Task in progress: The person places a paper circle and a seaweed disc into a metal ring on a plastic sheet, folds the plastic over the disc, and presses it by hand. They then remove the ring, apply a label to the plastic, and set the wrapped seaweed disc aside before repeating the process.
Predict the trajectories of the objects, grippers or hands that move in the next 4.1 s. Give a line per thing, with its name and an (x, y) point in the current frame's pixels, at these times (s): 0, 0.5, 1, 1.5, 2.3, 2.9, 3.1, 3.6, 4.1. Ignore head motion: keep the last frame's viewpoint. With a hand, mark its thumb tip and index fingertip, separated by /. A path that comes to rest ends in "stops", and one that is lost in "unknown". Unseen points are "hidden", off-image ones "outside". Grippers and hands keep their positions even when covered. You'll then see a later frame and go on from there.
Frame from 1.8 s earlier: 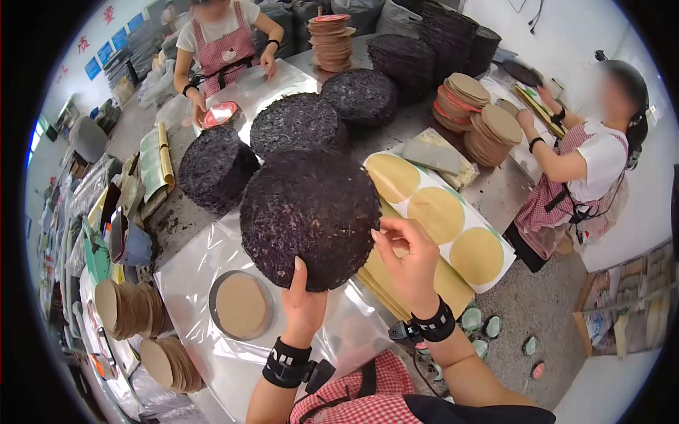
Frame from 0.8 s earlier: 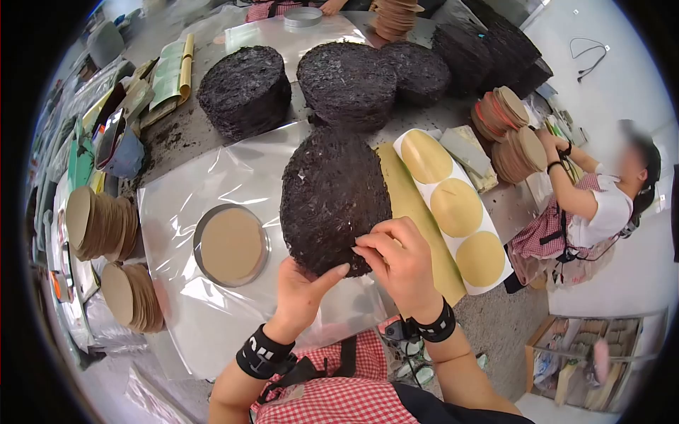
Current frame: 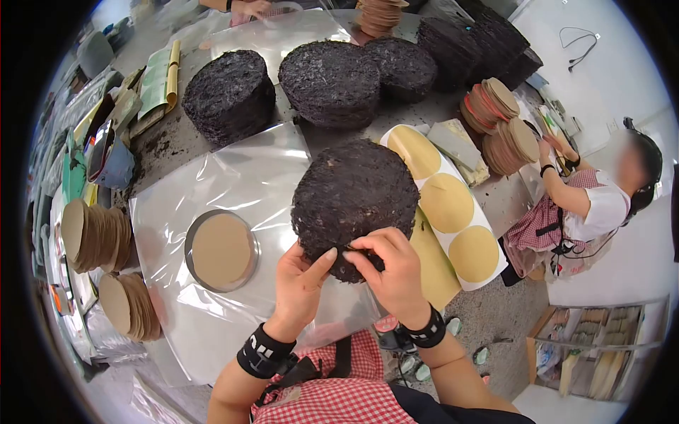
dark round seaweed disc: (354, 208) (351, 215) (344, 203) (340, 213) (362, 216) (359, 220) (360, 221) (361, 228) (367, 227)
left hand: (332, 251)/(330, 230) (327, 248)/(326, 229) (318, 242)/(316, 218) (326, 254)/(331, 246) (337, 250)/(341, 240) (347, 248)/(352, 240) (344, 252)/(349, 242) (336, 246)/(338, 230) (346, 252)/(348, 234)
right hand: (360, 253)/(363, 242) (408, 235)/(413, 229) (421, 235)/(426, 229) (342, 248)/(341, 239) (361, 251)/(364, 241) (367, 243)/(369, 239) (369, 241)/(369, 238) (400, 236)/(408, 224) (362, 234)/(369, 227)

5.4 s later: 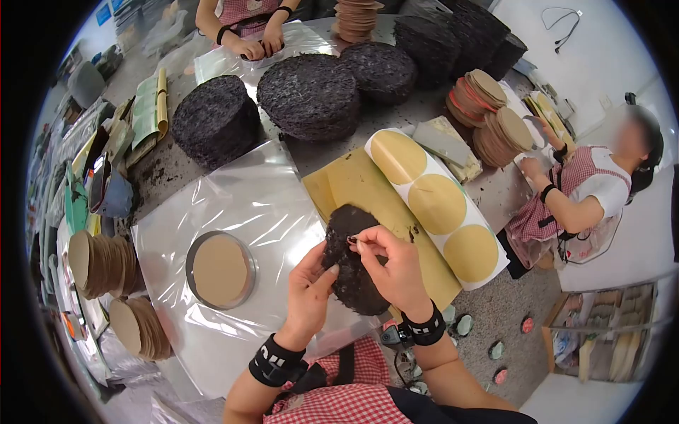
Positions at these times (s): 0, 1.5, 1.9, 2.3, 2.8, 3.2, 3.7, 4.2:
dark round seaweed disc: (355, 258) (240, 209) (193, 237) (179, 250) (203, 242) (198, 266) (226, 269) (227, 274)
left hand: (336, 268)/(334, 239) (215, 255)/(209, 243) (174, 282)/(164, 273) (165, 294)/(156, 283) (177, 298)/(169, 285) (202, 297)/(178, 273) (226, 299)/(204, 252) (221, 308)/(201, 261)
right hand: (360, 244)/(360, 238) (434, 198)/(436, 182) (420, 208)/(432, 192) (431, 221)/(437, 217) (238, 250)/(227, 241) (225, 318)/(201, 281) (236, 263)/(225, 241) (252, 281)/(237, 262)

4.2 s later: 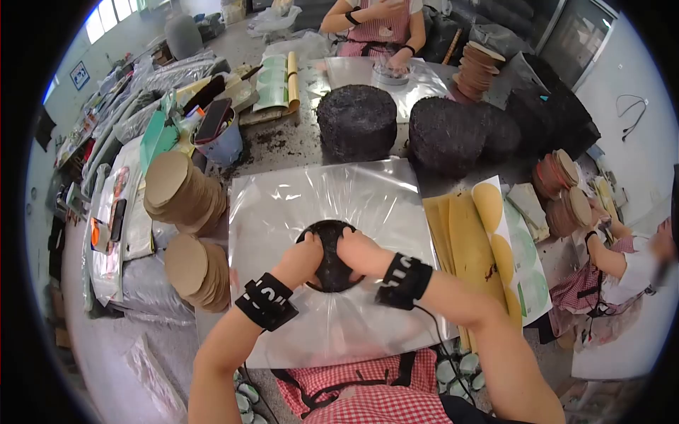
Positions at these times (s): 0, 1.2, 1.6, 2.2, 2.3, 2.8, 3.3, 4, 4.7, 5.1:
dark round seaweed disc: (331, 255) (329, 254) (329, 254) (329, 259) (332, 261) (336, 261) (337, 269) (331, 254) stops
metal ring: (331, 257) (331, 257) (331, 257) (329, 262) (331, 263) (336, 265) (337, 271) (331, 255) stops
round green and white label: hidden hidden hidden hidden hidden hidden (531, 293) (531, 293) (532, 290) (473, 211)
left hand: (312, 284)/(311, 235) (294, 344)/(288, 339) (322, 306)/(312, 276) (325, 270)/(299, 248) (333, 267)/(308, 236) (338, 271)/(328, 253) (345, 282)/(340, 250) (347, 266)/(341, 233) (348, 265)/(344, 233) (344, 264)/(342, 241)
right hand: (356, 269)/(347, 248) (431, 270)/(420, 267) (396, 288)/(404, 256) (334, 258)/(329, 238) (333, 267)/(329, 249) (339, 251)/(334, 241) (348, 277)/(346, 263) (464, 286)/(467, 282) (538, 300)/(540, 295) (469, 248)/(477, 232)

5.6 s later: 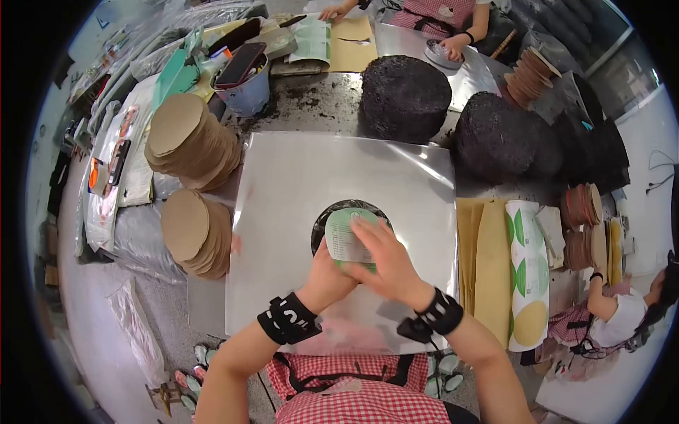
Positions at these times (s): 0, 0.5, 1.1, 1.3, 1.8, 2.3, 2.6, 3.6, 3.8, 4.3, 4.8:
dark round seaweed disc: (351, 237) (354, 241) (224, 387) hidden hidden hidden hidden hidden hidden hidden hidden
dark round seaweed disc: hidden hidden hidden hidden hidden hidden (508, 127) (532, 177) (515, 200) (462, 241) (508, 235)
metal ring: (351, 238) (354, 242) (351, 280) (351, 277) (310, 345) (358, 237) (355, 230) stops
clear plastic sheet: (351, 236) (354, 241) (224, 387) hidden hidden hidden hidden hidden hidden hidden hidden
brown paper circle: hidden (184, 226) (184, 226) (184, 226) (184, 226) (184, 226) (184, 223) (305, 204) (354, 225) (346, 228) (346, 228)
round green and white label: (352, 235) (350, 243) (224, 387) hidden hidden hidden hidden hidden hidden hidden hidden
left hand: (367, 262)/(371, 239) (319, 250)/(316, 227) (320, 305)/(312, 287) (278, 336)/(274, 331) (280, 343)/(278, 337) (285, 328)/(288, 321) (200, 249)/(196, 239) (296, 258)/(305, 247) (353, 265)/(361, 256) (442, 271)/(438, 245) (483, 275)/(485, 255)
right hand: (352, 260)/(359, 221) (329, 269)/(321, 229) (349, 283)/(348, 267) (370, 315)/(380, 284) (348, 376)/(345, 357) (364, 312)/(371, 281) (421, 373)/(411, 361) (567, 208)/(559, 200) (557, 232)/(548, 224) (443, 295)/(453, 283) (491, 276)/(500, 268)

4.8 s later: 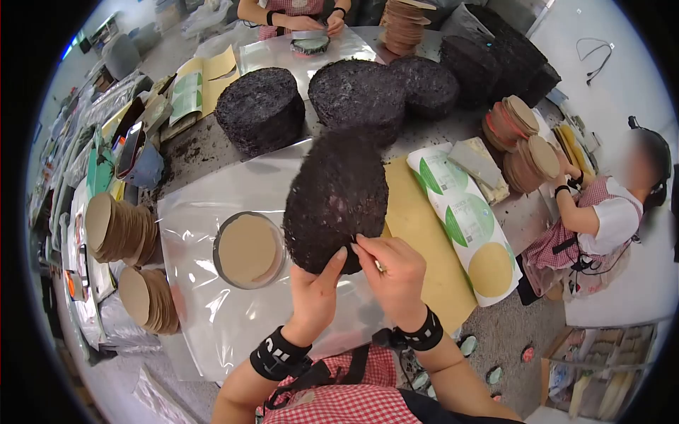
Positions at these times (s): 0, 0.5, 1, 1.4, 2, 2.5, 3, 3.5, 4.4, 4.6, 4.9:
dark round seaweed disc: (336, 201) (347, 209) (293, 223) (233, 247) (247, 249) (239, 251) (239, 251) (239, 251) (245, 260) (246, 261) (251, 267)
metal ring: (249, 250) (249, 250) (249, 250) (249, 250) (249, 250) (249, 250) (249, 250) (249, 250) (249, 261) (250, 263) (255, 268)
clear plastic sheet: (271, 260) (271, 260) (271, 260) (271, 260) (271, 260) (271, 260) (271, 260) (265, 242) (261, 242) (255, 261) (266, 263)
left hand: (342, 253)/(339, 231) (345, 251)/(343, 230) (294, 268)/(282, 237) (219, 270)/(194, 251) (247, 283)/(232, 231) (243, 334)/(230, 320) (255, 360)/(251, 344) (256, 275)/(239, 266) (251, 261)/(230, 239) (232, 264)/(225, 248) (249, 272)/(235, 251)
right hand: (359, 250)/(362, 238) (452, 247)/(455, 237) (354, 225)/(362, 199) (270, 245)/(269, 220) (269, 252)/(250, 217) (297, 323)/(282, 298) (297, 356)/(286, 328) (279, 371)/(266, 352) (258, 203)/(254, 197) (240, 233)/(235, 231) (239, 269)/(237, 258)

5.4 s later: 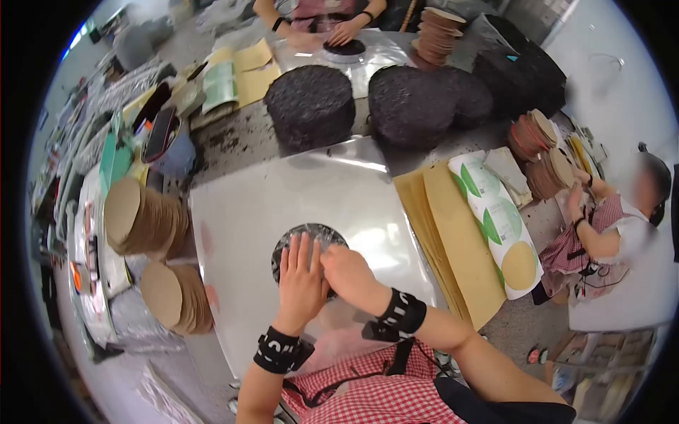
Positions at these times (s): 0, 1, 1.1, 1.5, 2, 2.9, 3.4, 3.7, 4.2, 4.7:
dark round seaweed disc: (310, 261) (311, 262) (311, 262) (311, 262) (308, 263) outside hidden hidden hidden hidden
metal ring: (310, 262) (311, 262) (311, 262) (311, 262) (311, 264) (313, 300) (314, 331) (297, 386) (303, 251) (303, 251)
clear plastic sheet: (310, 260) (311, 261) (311, 261) (311, 261) (309, 263) outside hidden hidden hidden hidden
round green and white label: (501, 222) (528, 215) (546, 221) (309, 262) (306, 264) outside hidden hidden hidden hidden
left hand: (325, 275)/(315, 242) (332, 278)/(318, 243) (333, 277)/(319, 243) (328, 277)/(323, 253) (285, 285)/(274, 265) (278, 344)/(269, 337) (272, 374)/(264, 370) (260, 359)/(258, 357) (204, 322)/(192, 313) (181, 318)/(177, 311)
right hand: (325, 268)/(325, 265) (537, 226)/(534, 228) (553, 228)/(549, 230) (331, 295)/(322, 251) (297, 281)/(282, 246) (326, 312)/(318, 287) (349, 355)/(344, 339) (335, 383)/(317, 368) (369, 344)/(359, 327) (408, 130)/(418, 115)

